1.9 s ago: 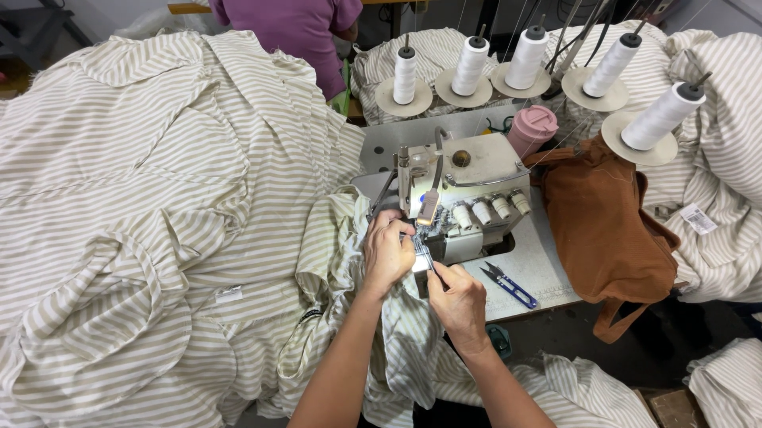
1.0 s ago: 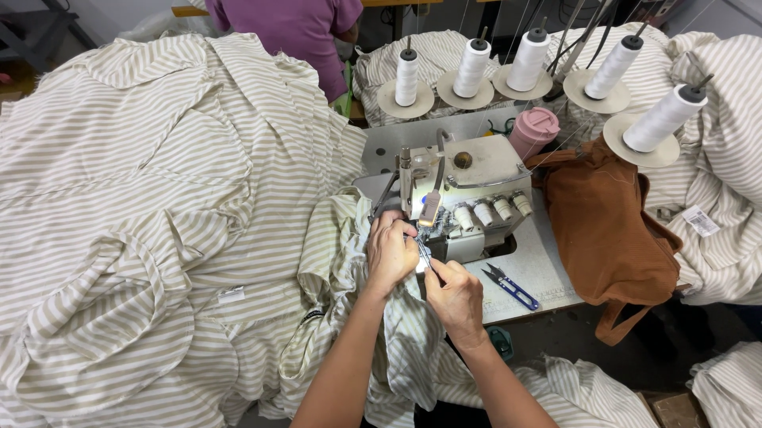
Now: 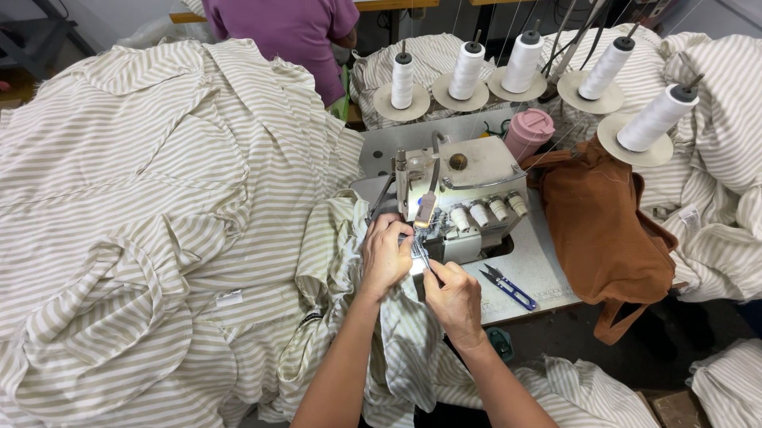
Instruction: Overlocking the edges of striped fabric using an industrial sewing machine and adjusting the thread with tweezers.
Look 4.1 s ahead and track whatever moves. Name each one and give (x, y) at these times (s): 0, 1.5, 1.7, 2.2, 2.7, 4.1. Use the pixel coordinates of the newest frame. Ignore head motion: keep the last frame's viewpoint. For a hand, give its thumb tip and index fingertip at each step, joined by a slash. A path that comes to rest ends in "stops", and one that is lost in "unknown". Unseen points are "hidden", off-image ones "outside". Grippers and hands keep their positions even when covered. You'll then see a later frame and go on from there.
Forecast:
left hand: (410, 240)/(410, 236) (392, 231)/(398, 227) (389, 227)/(392, 227) (380, 224)/(383, 223) (386, 222)/(387, 218) (388, 221)/(390, 220)
right hand: (425, 273)/(427, 262) (430, 263)/(428, 252) (426, 256)/(424, 245) (438, 265)/(435, 252) (427, 267)/(427, 257) (431, 267)/(425, 277)

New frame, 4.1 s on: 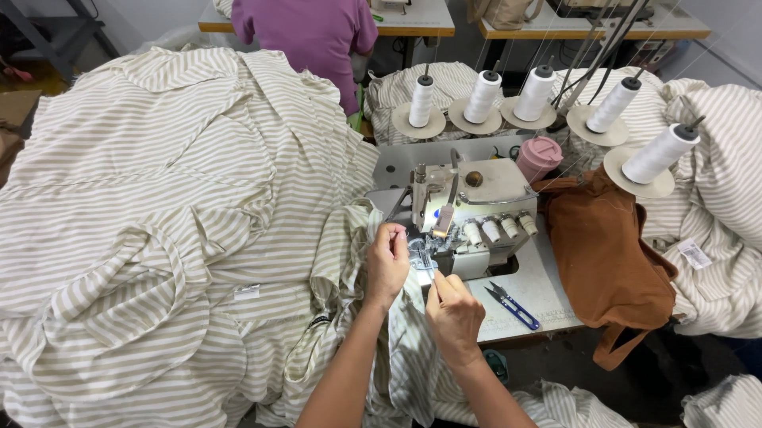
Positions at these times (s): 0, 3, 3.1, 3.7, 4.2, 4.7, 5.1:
metal tweezers: (430, 270) (538, 281) (536, 279) (526, 248) hidden hidden hidden
right hand: (440, 281)/(434, 291) (549, 296)/(548, 288) (547, 294)/(546, 286) (533, 248)/(532, 247) (533, 235)/(547, 211) (529, 233)/(547, 204) (522, 238)/(547, 203)

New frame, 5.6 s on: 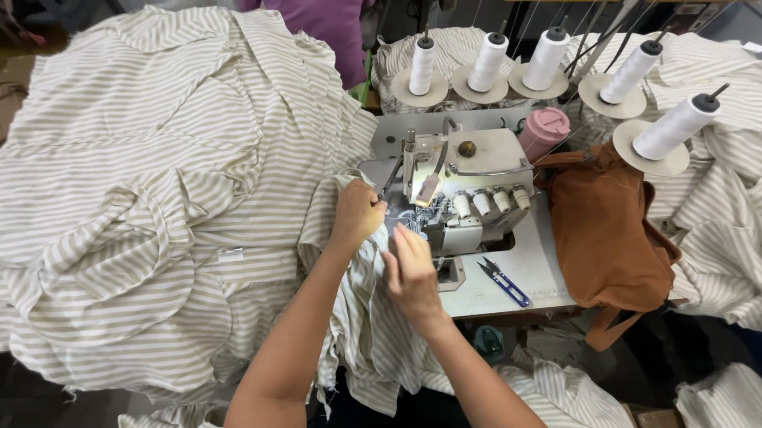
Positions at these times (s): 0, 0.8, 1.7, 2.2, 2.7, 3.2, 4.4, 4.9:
left hand: (383, 204)/(375, 206) (405, 207)/(400, 209) (411, 242)/(399, 215) (394, 163)/(395, 158) (406, 133)/(407, 136) (406, 131)/(406, 138) (354, 248)/(362, 237) (393, 260)/(398, 245)
right hand: (385, 251)/(394, 233) (360, 262)/(362, 256) (414, 244)/(417, 237) (400, 239)/(406, 233) (406, 234)/(406, 234) (416, 233)/(415, 233) (402, 287)/(403, 284) (432, 292)/(430, 294)

